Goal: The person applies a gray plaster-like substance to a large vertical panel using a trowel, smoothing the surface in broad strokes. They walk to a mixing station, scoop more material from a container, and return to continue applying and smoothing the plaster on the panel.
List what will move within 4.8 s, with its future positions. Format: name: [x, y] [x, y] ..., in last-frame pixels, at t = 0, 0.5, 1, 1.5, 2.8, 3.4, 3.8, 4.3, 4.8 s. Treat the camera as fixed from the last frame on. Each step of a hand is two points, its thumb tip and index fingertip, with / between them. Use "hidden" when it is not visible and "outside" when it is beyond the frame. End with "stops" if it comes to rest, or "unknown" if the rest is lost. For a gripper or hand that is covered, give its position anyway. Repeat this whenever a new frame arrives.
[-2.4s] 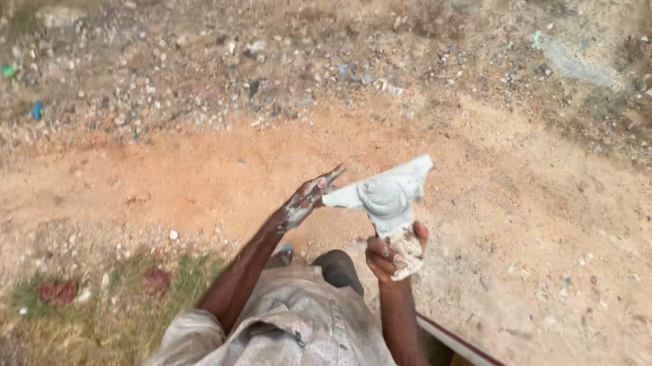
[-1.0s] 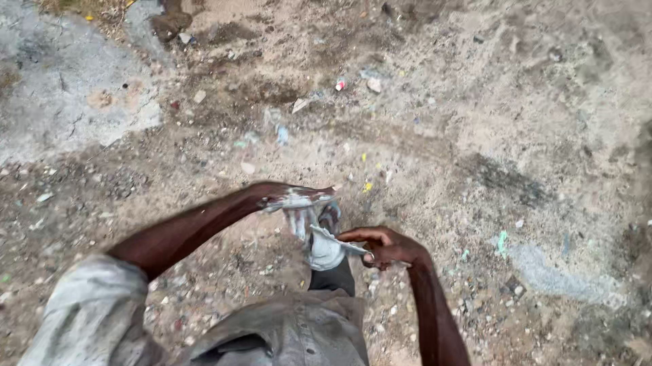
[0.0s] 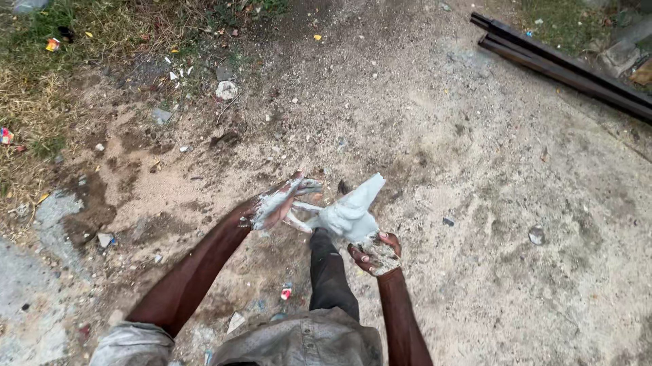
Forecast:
wide plaster-coated putty scraper: [361, 226] outside outside outside outside outside outside outside outside
left hand: [294, 179]/[320, 187] outside outside outside outside outside outside outside outside
right hand: [381, 232]/[355, 219] [396, 2]/outside outside outside outside outside outside outside outside

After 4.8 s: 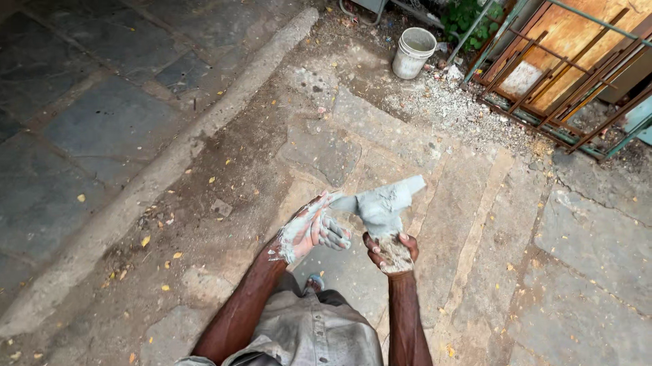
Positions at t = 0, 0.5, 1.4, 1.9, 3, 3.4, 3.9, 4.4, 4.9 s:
wide plaster-coated putty scraper: [384, 223] [384, 65] outside outside outside stops
left hand: [320, 194]/[342, 197] [354, 38]/[364, 54] outside outside outside outside outside outside outside
right hand: [406, 236]/[376, 223] [396, 74]/[378, 71] outside outside outside outside outside outside outside

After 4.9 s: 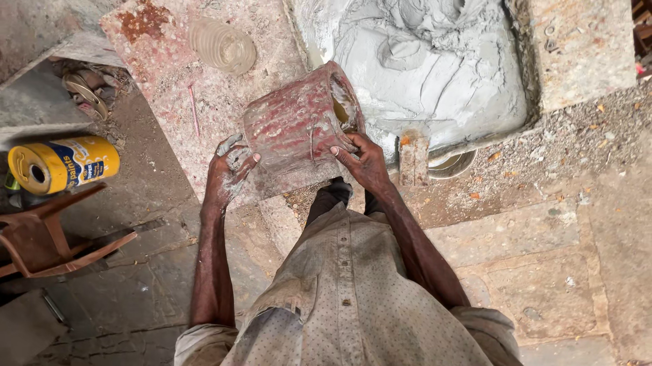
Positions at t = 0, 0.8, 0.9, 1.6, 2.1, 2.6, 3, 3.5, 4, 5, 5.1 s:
wide plaster-coated putty scraper: [413, 143] [413, 143] [413, 143] [413, 143] [413, 143] [417, 131] [406, 114] [387, 101] [372, 84] [385, 91] [384, 59]
small stained red bucket: [304, 121] [300, 123] [299, 124] [248, 113] [248, 120] stops
left hand: [258, 158]/[248, 152] [259, 162]/[249, 153] [260, 164]/[252, 155] [266, 160]/[267, 148] [278, 175]/[281, 168] [297, 181]/[301, 177] [296, 183]/[301, 179] [295, 196]/[301, 183] [290, 186]/[297, 177] [291, 188]/[299, 173] [294, 188]/[303, 176]
right hand: [335, 152]/[338, 140] [324, 161]/[331, 143] [319, 163]/[326, 145] [275, 152]/[272, 139] [312, 168]/[307, 141] [409, 174]/[420, 143] [410, 127]/[422, 114] [390, 99]/[406, 91] [366, 92]/[379, 90] [389, 93]/[406, 92] [382, 73]/[400, 69]

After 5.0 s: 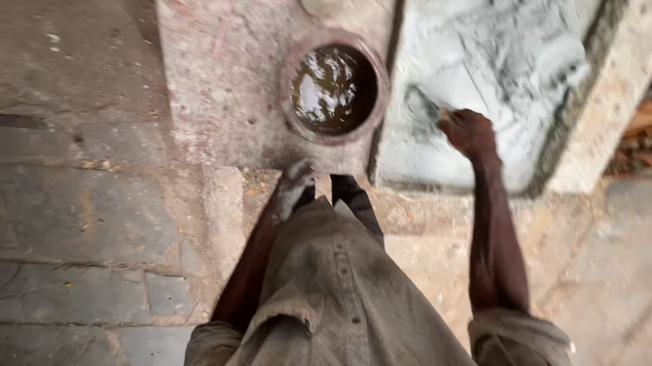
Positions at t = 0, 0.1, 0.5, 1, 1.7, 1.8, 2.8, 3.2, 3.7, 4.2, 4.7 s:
wide plaster-coated putty scraper: [438, 112] [460, 85] [460, 22] [441, 97] [472, 130] [461, 133] [480, 95] [443, 98] [438, 110] [436, 123] [444, 125]
left hand: [307, 164]/[315, 148] [311, 165]/[316, 153] [311, 174]/[315, 169] [337, 171]/[338, 164] [323, 160]/[326, 156] [319, 159]/[322, 154] [319, 163]/[321, 161] [317, 164]/[319, 162] [322, 169]/[325, 165] stops
right hand: [445, 117]/[454, 122] [455, 98]/[466, 101] [454, 32]/[470, 24] [432, 111]/[438, 92] [476, 122]/[471, 133] [474, 120]/[457, 128] [500, 94]/[487, 86] [424, 125]/[446, 106] [427, 120]/[441, 108] [437, 140]/[450, 133] [446, 134]/[456, 129]

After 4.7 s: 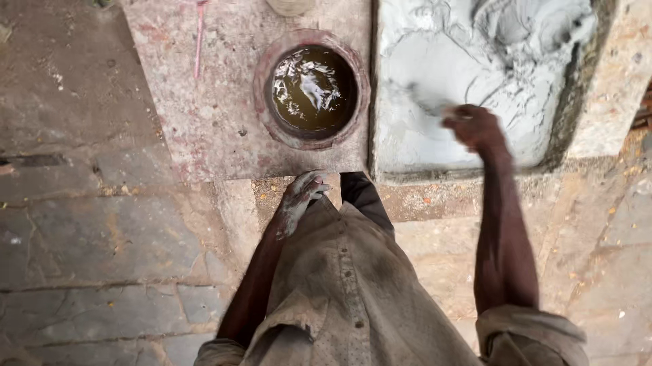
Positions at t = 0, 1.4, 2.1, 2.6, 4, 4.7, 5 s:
wide plaster-coated putty scraper: [439, 108] [456, 112] [444, 114] [484, 70] [430, 90] [489, 62] [434, 122]
left hand: [315, 176]/[322, 168] [317, 168]/[325, 165] [316, 163]/[321, 159] [313, 170]/[318, 166] [320, 174]/[326, 167] [327, 173]/[334, 169] [323, 176]/[334, 164]
right hand: [444, 117]/[455, 109] [469, 94]/[447, 106] [456, 110]/[418, 111] [513, 67]/[500, 58] [422, 104]/[438, 90] [458, 82]/[469, 84] [441, 132]/[451, 124]

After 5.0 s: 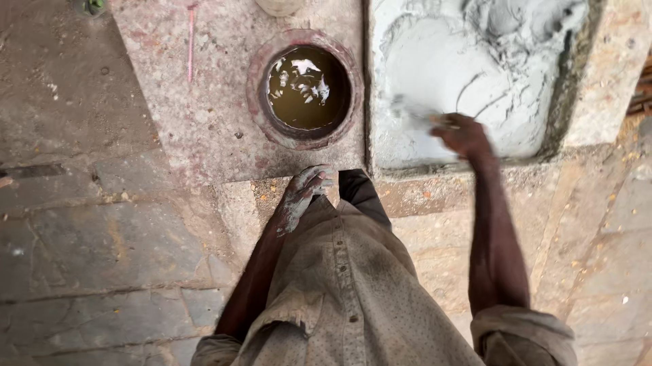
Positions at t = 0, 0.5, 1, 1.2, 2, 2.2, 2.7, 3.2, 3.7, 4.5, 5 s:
wide plaster-coated putty scraper: [428, 117] [441, 115] [460, 106] [431, 90] [462, 59] [422, 113] [427, 112] [447, 114] [466, 127] [444, 135] [468, 76]
left hand: [321, 177]/[332, 164] [332, 171]/[337, 166] [332, 169]/[337, 165] [332, 170]/[336, 167] [333, 170]/[337, 164] [333, 171]/[339, 162] [335, 161]/[339, 156] [349, 162]/[352, 157] [367, 152]/[387, 132] [386, 73]/[441, 46] [371, 127]/[411, 123]
right hand: [435, 126]/[445, 118] [449, 123]/[456, 121] [454, 118]/[469, 108] [415, 108]/[440, 90] [446, 91]/[463, 81] [415, 130]/[437, 115] [430, 117]/[443, 103] [439, 129]/[453, 115] [463, 151]/[473, 129] [435, 176]/[445, 133] [451, 96]/[468, 84]

